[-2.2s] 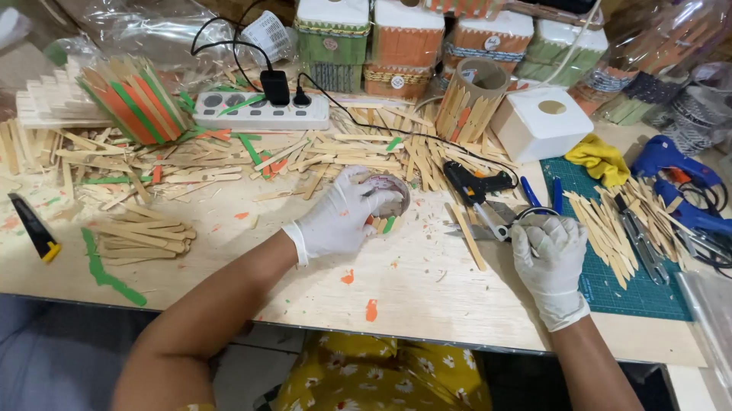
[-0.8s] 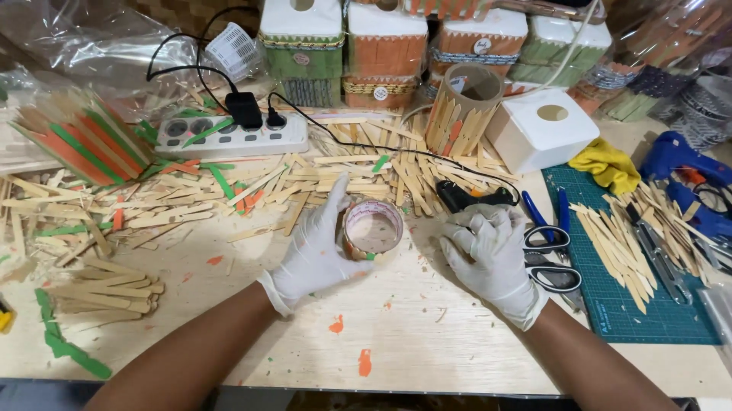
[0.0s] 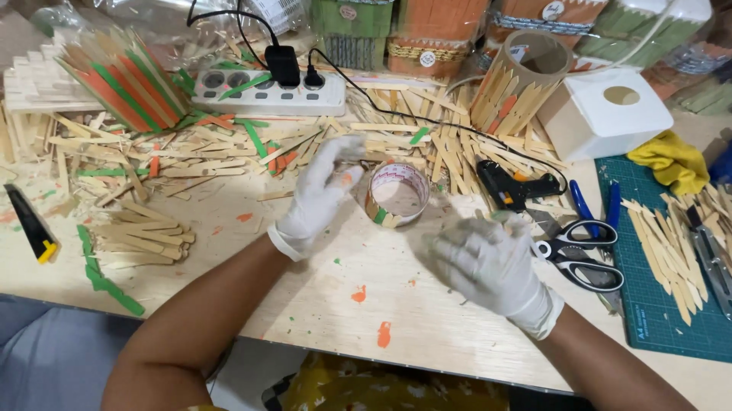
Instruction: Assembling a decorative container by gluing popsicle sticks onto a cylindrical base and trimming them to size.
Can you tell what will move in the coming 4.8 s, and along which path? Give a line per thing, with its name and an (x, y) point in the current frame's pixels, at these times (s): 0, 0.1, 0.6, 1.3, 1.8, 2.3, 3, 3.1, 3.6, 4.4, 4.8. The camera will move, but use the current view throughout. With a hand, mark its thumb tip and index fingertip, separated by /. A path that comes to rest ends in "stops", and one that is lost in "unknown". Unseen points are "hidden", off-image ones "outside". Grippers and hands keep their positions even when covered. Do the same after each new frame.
tape roll core partly covered with popsicle sticks: (397, 195) (397, 195) (398, 195) (405, 206) (407, 207) (413, 201) (421, 192) (423, 193) (432, 209) (432, 199) (427, 215)
left hand: (364, 169)/(362, 140) (373, 203)/(373, 140) (369, 227)/(374, 164) (378, 217)/(390, 171) (379, 212)/(386, 180) (385, 196)/(401, 160) (406, 219)/(408, 206) (404, 215)/(401, 210) (405, 218)/(402, 213) (416, 245)/(421, 159) (417, 254)/(411, 182)
right hand: (442, 260)/(438, 250) (460, 241)/(459, 233) (442, 213)/(444, 196) (429, 223)/(440, 218) (428, 222)/(424, 216) (431, 222)/(423, 214) (438, 224)/(436, 199) (429, 240)/(437, 190) (467, 231)/(485, 168) (420, 250)/(450, 168) (420, 267)/(438, 182)

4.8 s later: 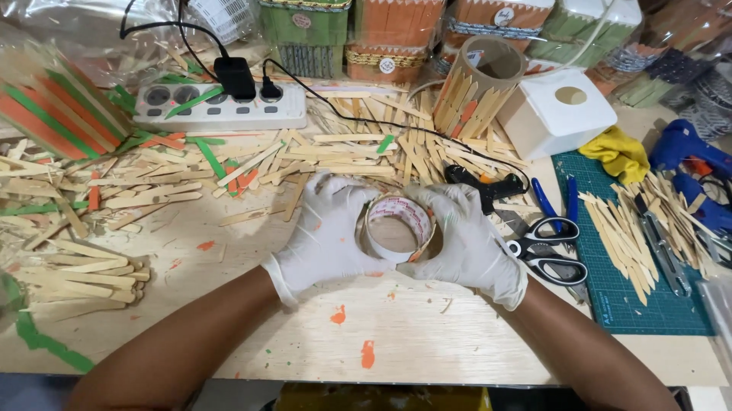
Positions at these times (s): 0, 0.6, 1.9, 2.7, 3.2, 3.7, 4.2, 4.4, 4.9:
tape roll core partly covered with popsicle sticks: (398, 227) (406, 206) (393, 201) (393, 201) (393, 201) (393, 201) (396, 204) (394, 206) (397, 214)
left hand: (392, 268)/(379, 195) (391, 259)/(377, 159) (330, 203)/(322, 134) (326, 201)/(315, 129) (330, 194)/(315, 131) (356, 195)/(372, 176) (372, 220)/(382, 206) (374, 214)/(369, 209) (369, 207)/(377, 200)
right hand: (395, 280)/(406, 193) (400, 253)/(415, 165) (549, 172)/(559, 177) (544, 175)/(548, 169) (532, 172)/(539, 181) (521, 180)/(531, 187) (506, 190)/(513, 184) (505, 189)/(510, 187) (482, 218)/(494, 185)

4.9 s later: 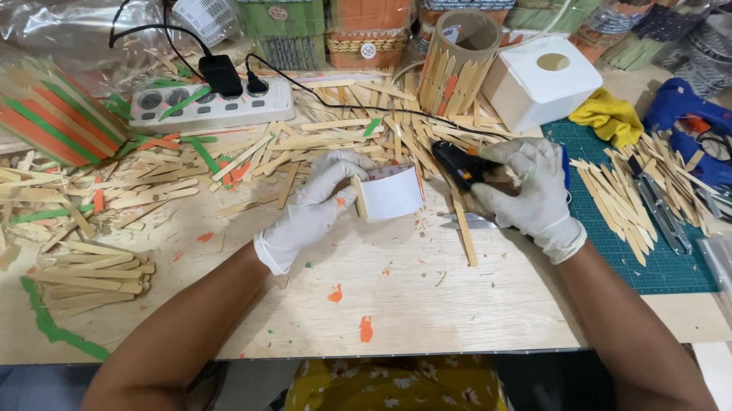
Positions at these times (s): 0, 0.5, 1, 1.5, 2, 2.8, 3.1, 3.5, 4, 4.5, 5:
tape roll core partly covered with popsicle sticks: (389, 191) (415, 209) (422, 217) (414, 224) (437, 233) (431, 247) (444, 227) (396, 204) (375, 192) (369, 186) (364, 178)
left hand: (360, 186)/(367, 178) (370, 205)/(375, 182) (403, 220)/(396, 175) (405, 222)/(400, 181) (404, 288)/(421, 186) (417, 293)/(424, 211) (396, 255)/(404, 202) (379, 210)/(383, 203) (376, 230)/(372, 179) (359, 212)/(353, 194) (329, 167)/(335, 141)
right hand: (475, 189)/(484, 155) (439, 240)/(441, 175) (442, 231)/(440, 190) (422, 292)/(432, 178) (421, 266)/(430, 200) (429, 284)/(426, 215) (422, 255)/(452, 201) (447, 214)/(478, 150) (458, 197)/(468, 147) (461, 195)/(463, 165) (527, 142)/(531, 132)

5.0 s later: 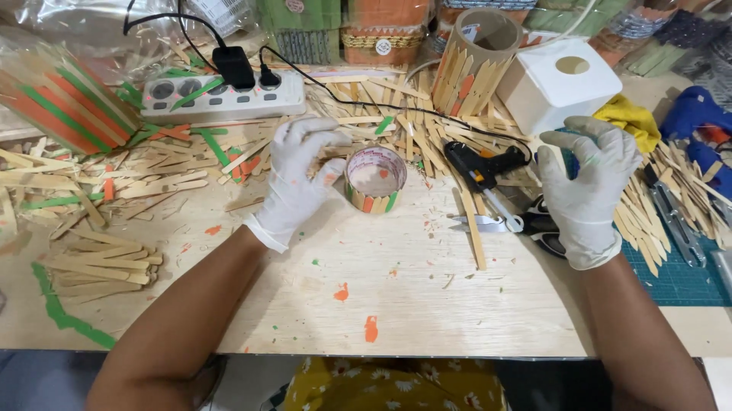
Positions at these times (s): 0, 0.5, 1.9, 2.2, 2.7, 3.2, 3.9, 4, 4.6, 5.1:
tape roll core partly covered with popsicle sticks: (375, 179) (375, 179) (364, 181) (367, 177) (380, 186) (387, 186) (386, 179) (393, 191) (375, 192) (386, 181)
left hand: (340, 167)/(346, 141) (318, 153)/(333, 135) (340, 179)/(344, 142) (343, 176)/(341, 147) (343, 188)/(351, 186) (346, 176)/(362, 189) (348, 183)/(363, 191) (339, 206)/(367, 204) (345, 206)/(355, 190) (335, 202)/(354, 195)
right hand: (542, 148)/(547, 137) (587, 127)/(592, 140) (582, 140)/(592, 136) (585, 139)/(586, 140) (583, 139)/(592, 140) (583, 139)/(582, 141) (579, 135)/(580, 144) stops

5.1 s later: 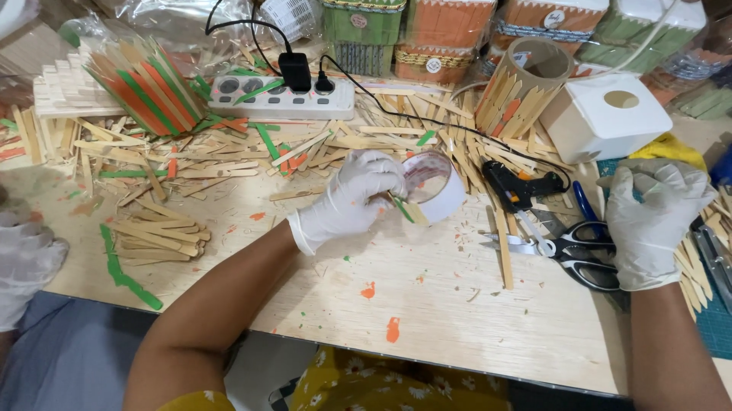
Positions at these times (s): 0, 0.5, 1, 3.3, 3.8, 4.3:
short orange popsicle stick piece: hidden hidden hidden (304, 159) (307, 147) (315, 147)
left hand: (380, 202)/(399, 197) (394, 191)/(415, 199) (397, 212)/(408, 194) (305, 167)/(303, 157) (312, 157)/(304, 149) (317, 149)/(313, 148)

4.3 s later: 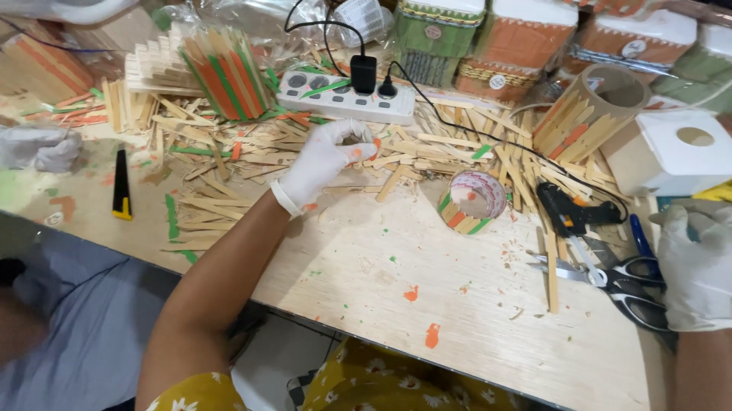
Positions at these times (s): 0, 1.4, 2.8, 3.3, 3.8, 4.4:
black and white scissors: (614, 282) (624, 274) outside (567, 349) (559, 344) (551, 338)
short orange popsicle stick piece: (375, 147) (522, 249) (525, 253) (531, 281) (539, 295) (536, 297)
left hand: (376, 149)/(372, 148) (521, 253)/(532, 250) (525, 253)/(524, 258) (528, 290)/(536, 273) (535, 301)/(537, 292) (535, 299)/(537, 294)
right hand: (683, 210)/(665, 213) (643, 296)/(636, 246) outside (557, 379)/(543, 363) (554, 377)/(540, 381) (540, 368)/(544, 376)

